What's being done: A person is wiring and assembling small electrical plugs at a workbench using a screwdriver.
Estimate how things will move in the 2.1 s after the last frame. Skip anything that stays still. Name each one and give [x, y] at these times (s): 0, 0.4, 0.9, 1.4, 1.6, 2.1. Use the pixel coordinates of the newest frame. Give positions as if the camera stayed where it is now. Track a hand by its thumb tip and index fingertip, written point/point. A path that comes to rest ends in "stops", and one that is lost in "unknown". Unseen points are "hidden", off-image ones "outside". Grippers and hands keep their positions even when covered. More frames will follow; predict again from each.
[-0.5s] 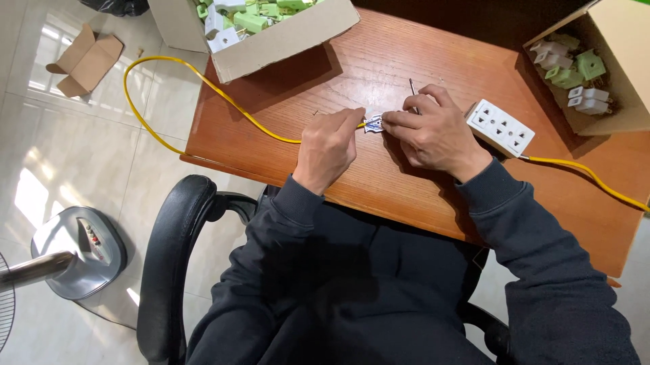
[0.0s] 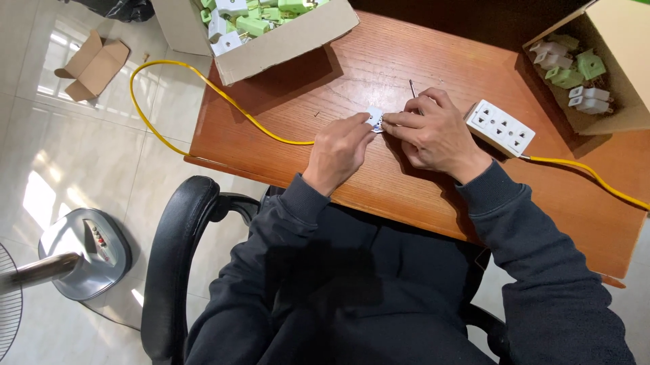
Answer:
white plug cover: [374, 116] [375, 122] [377, 123] [379, 125] [381, 125] [385, 125]
left hand: [375, 132]/[372, 127] [366, 132]/[373, 117] [373, 133]/[376, 128] [377, 133]/[381, 130] [378, 133]/[384, 127] [385, 131]/[385, 123]
right hand: [405, 130]/[392, 130] [403, 130]/[392, 131] [411, 130]/[397, 122] [393, 128]/[395, 83] [400, 123]/[402, 75] [395, 122]/[406, 74]

